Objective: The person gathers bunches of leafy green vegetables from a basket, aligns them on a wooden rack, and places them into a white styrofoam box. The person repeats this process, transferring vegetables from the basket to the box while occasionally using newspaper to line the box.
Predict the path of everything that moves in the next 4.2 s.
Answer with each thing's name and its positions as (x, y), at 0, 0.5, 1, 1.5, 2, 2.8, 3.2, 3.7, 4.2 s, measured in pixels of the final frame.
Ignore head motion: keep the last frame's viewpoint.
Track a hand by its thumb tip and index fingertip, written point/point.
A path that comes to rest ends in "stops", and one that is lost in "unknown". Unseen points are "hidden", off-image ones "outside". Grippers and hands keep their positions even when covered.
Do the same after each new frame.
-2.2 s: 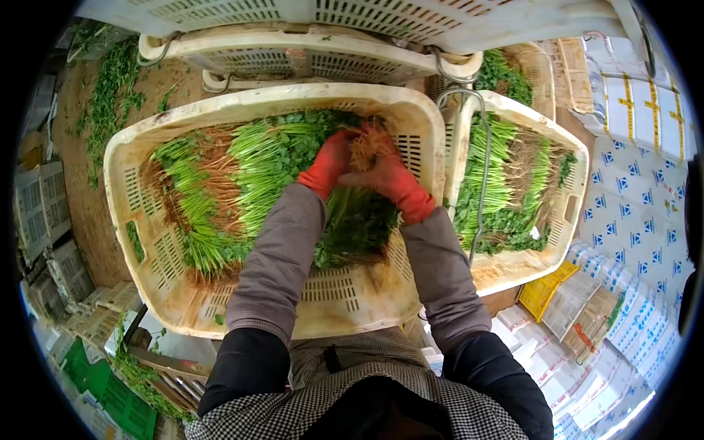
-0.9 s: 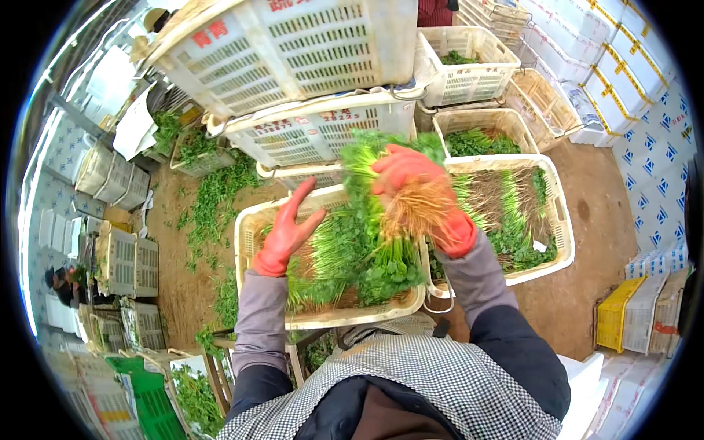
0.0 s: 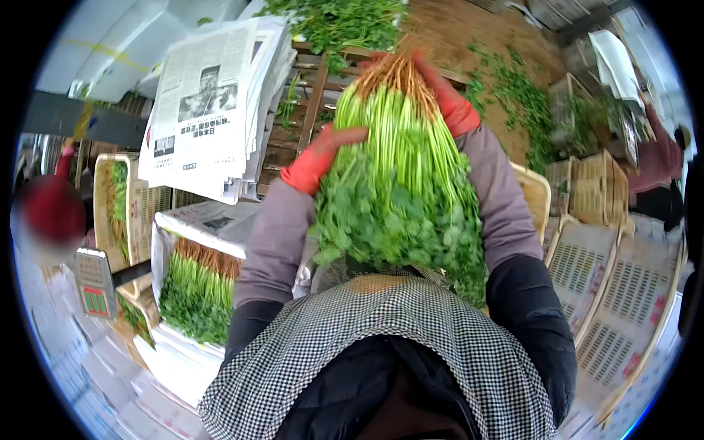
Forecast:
bunch of leafy greens with roots: (396, 170) (376, 146) (384, 127) (378, 119) (377, 119) (370, 123) (370, 112) (383, 116) (390, 129)
left hand: (354, 134)/(358, 124) (356, 122)/(347, 121) (321, 105)/(320, 75) (389, 149)/(385, 125) (399, 129)/(385, 127) (347, 118)/(331, 96) (357, 124)/(334, 93) (358, 118)/(348, 100) (373, 121)/(355, 97)
right hand: (411, 70)/(384, 72) (391, 138)/(395, 131) (442, 150)/(443, 150) (438, 98)/(434, 96) (394, 104)/(394, 99) (371, 83)/(374, 84) (366, 82)/(359, 80) (375, 91)/(364, 84) (377, 99)/(374, 94)

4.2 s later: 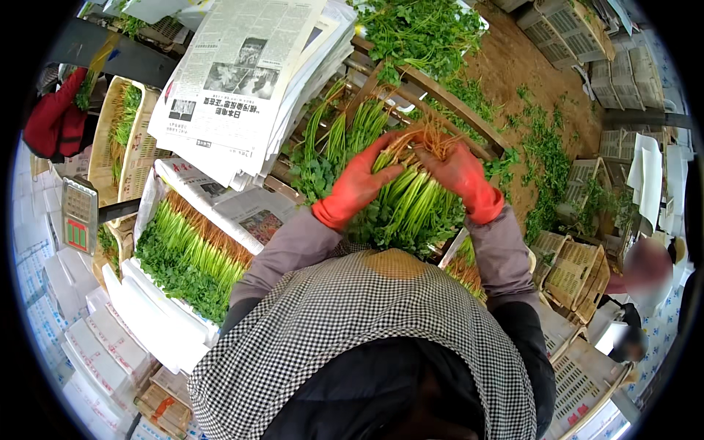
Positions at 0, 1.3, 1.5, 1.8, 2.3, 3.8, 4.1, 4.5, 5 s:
bunch of leafy greens with roots: (416, 196) (413, 228) (399, 218) (569, 157) (486, 214) (454, 162) stops
left hand: (403, 170)/(394, 133) (414, 208)/(432, 194) (399, 184)/(410, 183) (368, 176)/(381, 171) (462, 254)/(482, 166) (352, 141)/(347, 122) (372, 108)/(363, 98) (455, 112)/(480, 84) (435, 186)/(453, 177)
right hand: (415, 151)/(414, 140) (420, 236)/(417, 207) (437, 217)/(437, 205) (598, 187)/(601, 173) (518, 194)/(517, 182) (369, 118)/(363, 110) (372, 123)/(366, 114) (341, 180)/(330, 159) (610, 224)/(616, 213)

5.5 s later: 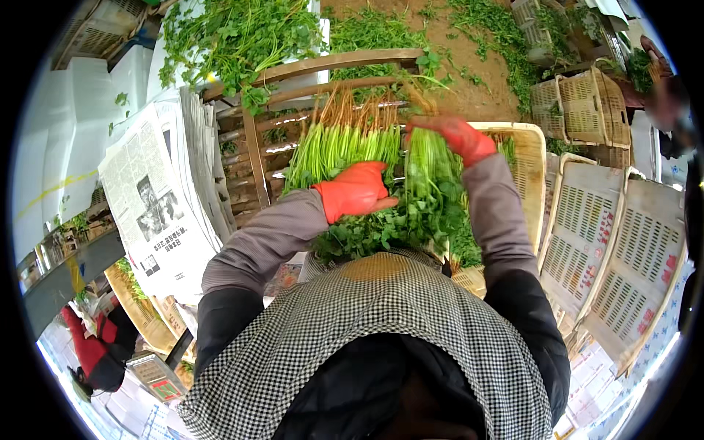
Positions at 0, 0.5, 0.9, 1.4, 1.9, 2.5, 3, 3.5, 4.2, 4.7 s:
bunch of leafy greens with roots: (374, 170) (362, 175) (330, 174) (345, 161) (320, 170) stops
left hand: (393, 204)/(373, 197) (298, 157)/(296, 128) (287, 201)/(283, 178) (318, 177)/(293, 144) (375, 207)/(376, 169) (346, 182)/(331, 153) (325, 197)/(324, 163) (352, 211)/(342, 174) (356, 221)/(347, 193) (356, 219)/(348, 190)
right hand: (422, 124)/(411, 129) (398, 143)/(415, 111) (323, 185)/(357, 145) (379, 142)/(391, 125) (388, 169)/(399, 136) (352, 106)/(359, 111) (325, 115)/(331, 108) (332, 123)/(336, 116) (311, 118)/(315, 100) (305, 85)/(315, 82)

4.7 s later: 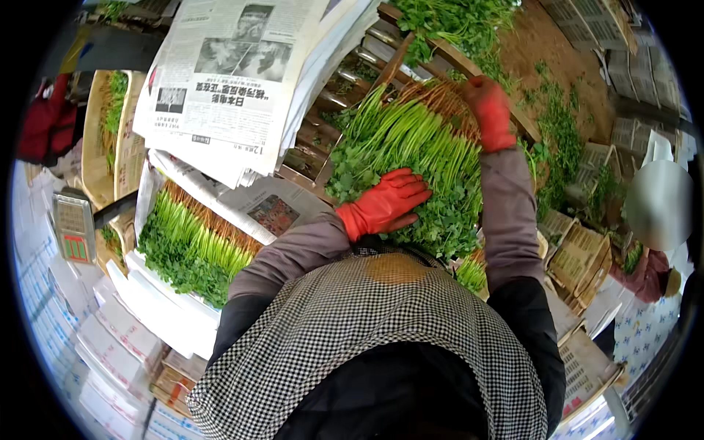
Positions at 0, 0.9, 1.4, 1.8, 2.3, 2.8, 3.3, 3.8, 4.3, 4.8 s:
bunch of leafy greens with roots: (412, 163) (412, 163) (412, 163) (405, 161) (415, 172) (449, 176) (451, 184) (444, 191) (390, 226) (390, 226)
newspaper sheet: (236, 60) (236, 60) (236, 60) (236, 60) (236, 60) (236, 60) (236, 60) (236, 60) (236, 60) (229, 45)
left hand: (412, 218)/(431, 193) (386, 127)/(375, 95) (407, 155)/(403, 137) (373, 107)/(370, 89) (388, 120)/(386, 116) (460, 178)/(435, 142) (450, 171)/(413, 143) (424, 203)/(404, 159) (210, 232)/(192, 228) (188, 245)/(180, 237)
right hand: (461, 84)/(465, 87) (402, 97)/(402, 94) (539, 83)/(528, 68) (389, 103)/(394, 103) (418, 86)/(419, 83) (465, 177)/(451, 168) (460, 179)/(452, 162) (487, 166)/(488, 167) (284, 115)/(289, 74) (232, 77)/(244, 62)

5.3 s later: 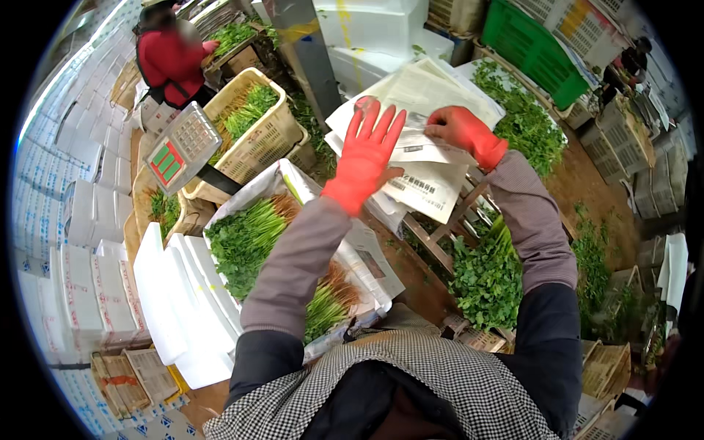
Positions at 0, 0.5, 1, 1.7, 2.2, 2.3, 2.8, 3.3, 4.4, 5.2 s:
bunch of leafy greens with roots: (489, 269) (489, 269) (489, 269) (489, 269) (489, 269) (489, 269) (489, 269) (489, 269) (506, 271) (276, 307)
newspaper sheet: (429, 132) (421, 136) (412, 113) (367, 135) (284, 238) (279, 264) (259, 267) (278, 273) (261, 246) (261, 246)
left hand: (397, 155)/(402, 113) (369, 125)/(376, 125) (371, 151)/(368, 125) (332, 155)/(330, 149) (230, 246)/(234, 242) (230, 270)/(230, 269) (225, 230)/(210, 218) (242, 238)/(231, 231) (506, 250)/(482, 234) (324, 296)/(299, 293)
right hand: (429, 134)/(431, 130) (404, 169)/(408, 158) (414, 120)/(408, 117) (393, 159)/(392, 132) (314, 272)/(301, 245) (308, 304)/(296, 279) (298, 275)/(287, 248) (301, 260)/(302, 237) (533, 268)/(519, 265) (294, 294)/(268, 268)

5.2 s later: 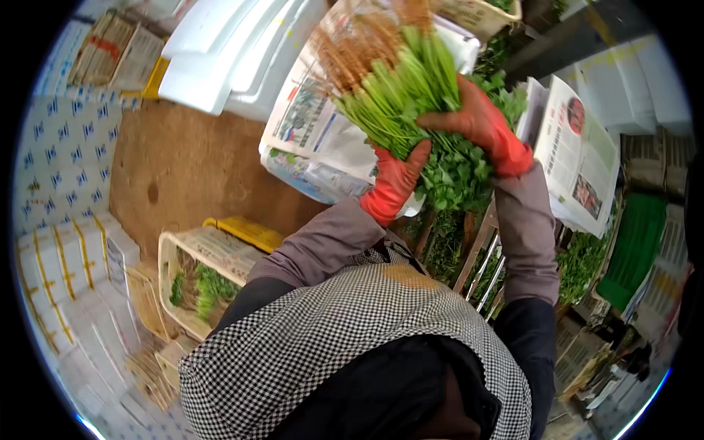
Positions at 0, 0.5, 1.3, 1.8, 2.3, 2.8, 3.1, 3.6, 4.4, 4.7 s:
bunch of leafy greens with roots: (412, 104) (343, 118) (400, 126) (444, 253) hidden hidden hidden hidden hidden hidden
second bunch of leafy greens with roots: hidden hidden hidden (353, 338) (353, 338) (353, 338) (353, 338) (358, 334) (359, 337) (339, 349)
left hand: (422, 150)/(395, 120) (353, 148)/(350, 132) (358, 124)/(362, 110) (452, 286)/(475, 295) (377, 356)/(382, 364) (372, 349)/(371, 353) (395, 350)/(399, 357) (399, 339)/(405, 352) (400, 339)/(406, 351) (403, 354)/(406, 359)
right hand: (422, 118)/(422, 75) (351, 141)/(343, 124) (360, 156)/(397, 128) (406, 286)/(414, 286) (334, 358)/(334, 356) (318, 375)/(318, 371) (356, 377)/(356, 381) (375, 357)/(369, 370) (373, 346)/(372, 355) (344, 365)/(345, 372)

